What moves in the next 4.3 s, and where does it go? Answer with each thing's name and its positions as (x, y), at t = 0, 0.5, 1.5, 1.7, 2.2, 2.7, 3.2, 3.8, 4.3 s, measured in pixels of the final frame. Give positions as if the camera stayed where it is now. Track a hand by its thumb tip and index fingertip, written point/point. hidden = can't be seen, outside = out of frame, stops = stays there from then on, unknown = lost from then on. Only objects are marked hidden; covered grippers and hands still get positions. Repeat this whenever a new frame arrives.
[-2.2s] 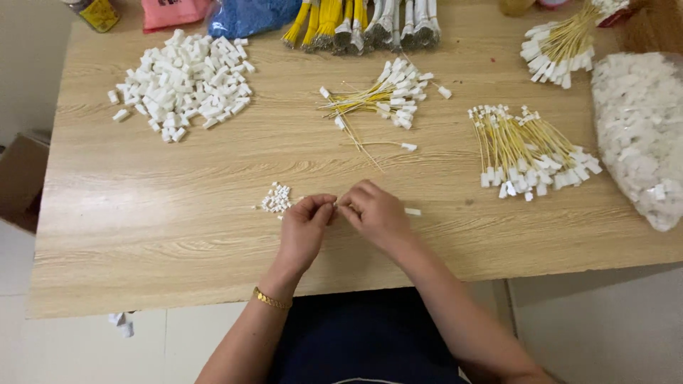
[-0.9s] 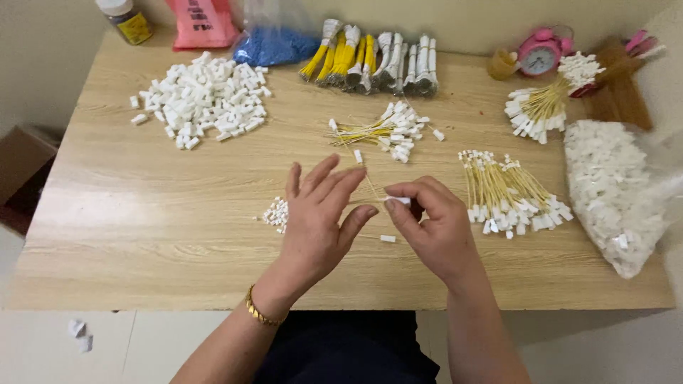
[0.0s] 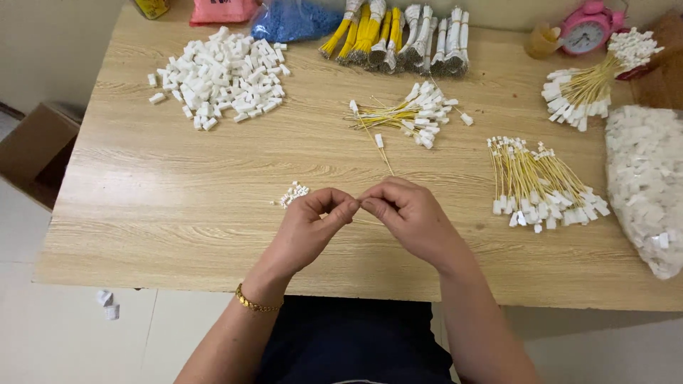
tiny white connector housing: hidden hidden (350, 194) (356, 197) (360, 199) (363, 199) (352, 190) (355, 197) (357, 196)
left hand: (355, 203)/(356, 207) (312, 213)/(310, 205) (346, 194)/(352, 185) (349, 198)/(358, 189) (353, 199)/(359, 192) (359, 199)/(365, 194) (343, 191)/(351, 186) (347, 197)/(353, 189) (350, 199)/(355, 191)
right hand: (362, 199)/(360, 206) (386, 200)/(384, 201) (374, 205)/(379, 208) (380, 203)/(381, 209) (382, 201)/(383, 207) (378, 199)/(379, 202) (361, 211)/(360, 203) (375, 200)/(377, 201) (374, 195)/(376, 203)

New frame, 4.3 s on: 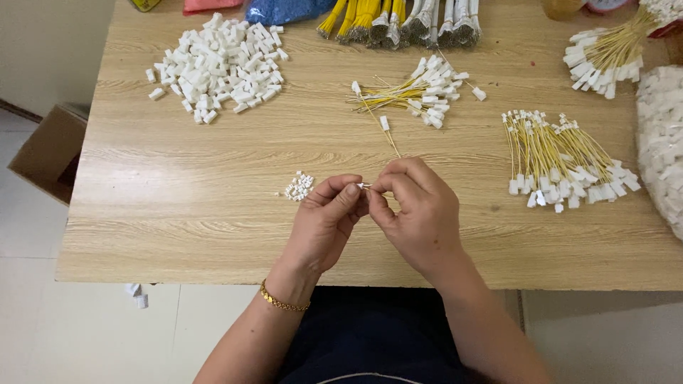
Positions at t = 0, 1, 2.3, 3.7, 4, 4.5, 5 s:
yellow and white wire with white plug: (397, 191) (372, 200) (372, 200) (372, 200) (372, 200) (372, 200) hidden
yellow and white wire with white plug: (370, 111) (365, 101) (348, 135) (393, 192) (387, 187) (393, 197) (404, 195)
tiny white connector housing: (361, 186) (338, 197) (338, 197) (338, 197) (338, 197) hidden hidden
tiny white connector housing: hidden hidden hidden hidden hidden (334, 168) (355, 181)
left hand: (353, 188)/(358, 180) (326, 176)/(323, 168) (342, 146)/(346, 143) (301, 175)/(300, 171) (302, 175)/(299, 172) (335, 172)/(334, 158) (347, 183)/(355, 169)
right hand: (376, 185)/(378, 194) (367, 115)/(374, 117) (349, 120)/(351, 125) (369, 190)/(369, 186) (363, 185)/(363, 182) (369, 192)/(370, 186) (377, 188)/(372, 197)

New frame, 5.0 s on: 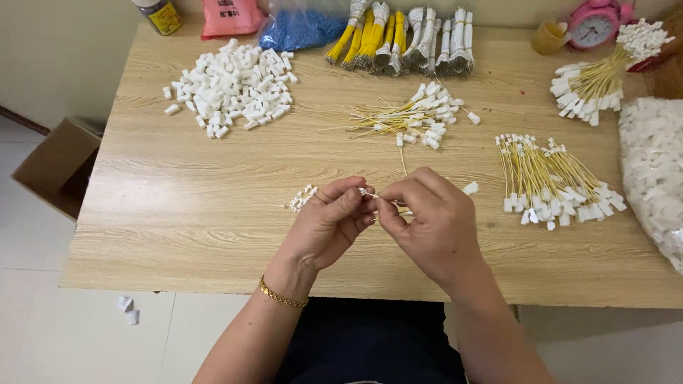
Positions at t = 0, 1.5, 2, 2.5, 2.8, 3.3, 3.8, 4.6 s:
yellow and white wire with white plug: (412, 201) (411, 199) (423, 200) (427, 200) (414, 201) (408, 200) (399, 200) (376, 209)
yellow and white wire with white plug: (403, 160) (403, 160) (403, 160) (403, 160) (403, 160) (403, 160) (403, 160) (388, 171)
left hand: (355, 193)/(363, 180) (358, 191)/(364, 184) (364, 197)/(368, 189) (368, 198)/(370, 190) (366, 196)/(367, 188) (366, 198)/(366, 192) (370, 199)/(370, 194) (373, 151)/(378, 155)
right hand: (385, 196)/(382, 203) (380, 202)/(373, 201) (391, 196)/(389, 203) (388, 194)/(389, 203) (384, 192)/(384, 196) (382, 191)/(383, 194) (381, 195)/(383, 194) (393, 177)/(393, 184)

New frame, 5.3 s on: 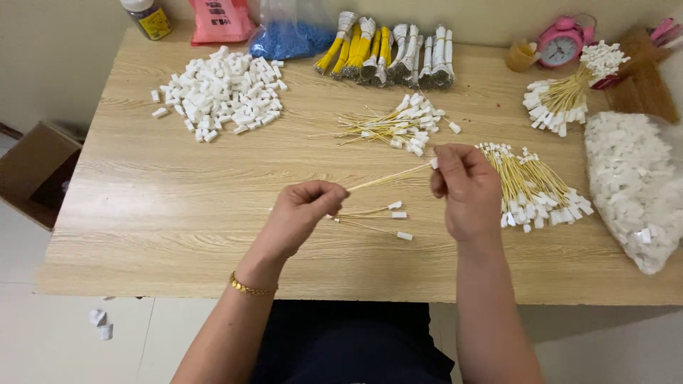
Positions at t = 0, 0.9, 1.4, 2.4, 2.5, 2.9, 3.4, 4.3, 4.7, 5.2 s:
yellow and white wire with white plug: (391, 176) (406, 203) (392, 197) (408, 201) (409, 201) (406, 200) (398, 202) (404, 195) (402, 193) (409, 189)
left hand: (344, 194)/(347, 194) (343, 224)/(334, 215) (273, 210)/(269, 208) (356, 189)/(357, 193) (358, 189)/(359, 194) (359, 189)/(359, 196) (362, 189)/(356, 197) (357, 184)/(362, 195) (356, 183)/(362, 194) (357, 182)/(357, 193)
right hand: (442, 150)/(438, 156) (385, 199)/(385, 204) (367, 195)/(370, 196) (388, 190)/(387, 197) (388, 188)/(390, 194) (386, 186)/(386, 195) (379, 188)/(382, 196) (380, 191)/(384, 197) (379, 188)/(384, 198) (379, 183)/(382, 187)

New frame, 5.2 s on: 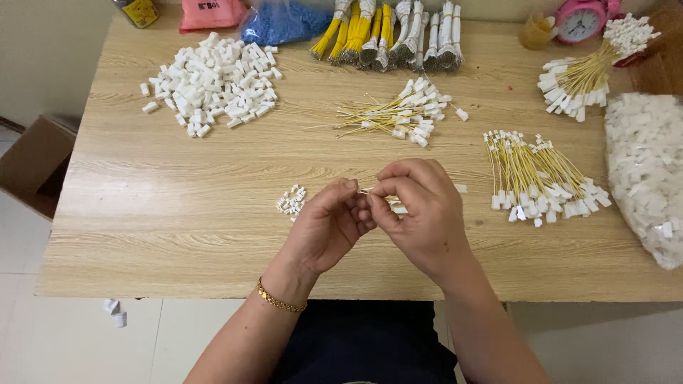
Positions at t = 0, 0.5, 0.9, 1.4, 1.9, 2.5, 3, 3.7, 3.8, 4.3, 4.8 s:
yellow and white wire with white plug: (408, 192) (406, 204) (389, 212) (374, 212) stops
yellow and white wire with white plug: (369, 131) (369, 131) (369, 131) (371, 130) (366, 156) (379, 178) (383, 204) (409, 191) (409, 192) (399, 200) (396, 209)
tiny white connector housing: (359, 191) (363, 193) hidden hidden hidden (346, 210) stops
tiny white connector housing: hidden hidden hidden hidden hidden hidden hidden hidden hidden (320, 175) (353, 196)
left hand: (352, 184)/(352, 197) (357, 188)/(355, 200) (355, 194)/(352, 201) (348, 207)/(333, 201) (357, 170)/(353, 142) (325, 182)/(329, 181) (350, 206)/(351, 201) (296, 189)/(294, 187) (298, 188)/(293, 186) (315, 187)/(313, 178) (348, 204)/(349, 190)
right hand: (374, 189)/(377, 195) (375, 190)/(381, 200) (363, 198)/(369, 201) (395, 142)/(395, 133) (388, 158)/(393, 148) (421, 178)/(422, 172) (359, 202)/(359, 202) (386, 186)/(388, 188) (384, 188)/(386, 188) (376, 199)/(379, 196) (371, 204)/(373, 205)

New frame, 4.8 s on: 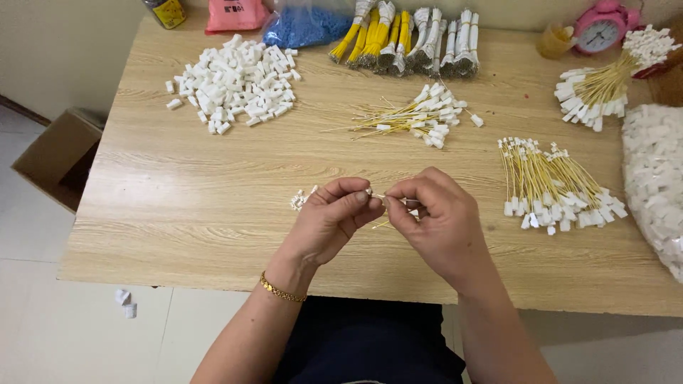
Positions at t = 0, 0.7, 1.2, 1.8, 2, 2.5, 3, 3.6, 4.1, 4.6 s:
yellow and white wire with white plug: (412, 204) (414, 201) (411, 194) (425, 189) (427, 190) (425, 197) (407, 199) (395, 206) stops
left hand: (364, 198)/(365, 185) (364, 196)/(368, 185) (365, 185)/(370, 175) (367, 188)/(372, 178) (367, 191)/(373, 179) (372, 193)/(374, 181) (369, 190)/(370, 182) (313, 179)/(312, 175) (313, 177)/(312, 173) (321, 181)/(317, 175)
right hand: (389, 197)/(391, 198) (390, 191)/(389, 200) (384, 191)/(380, 191) (393, 188)/(395, 188) (394, 188)/(395, 190) (390, 187)/(394, 191) (382, 186)/(385, 187) (424, 145)/(425, 141) (376, 132)/(381, 126) (371, 129)/(381, 131)

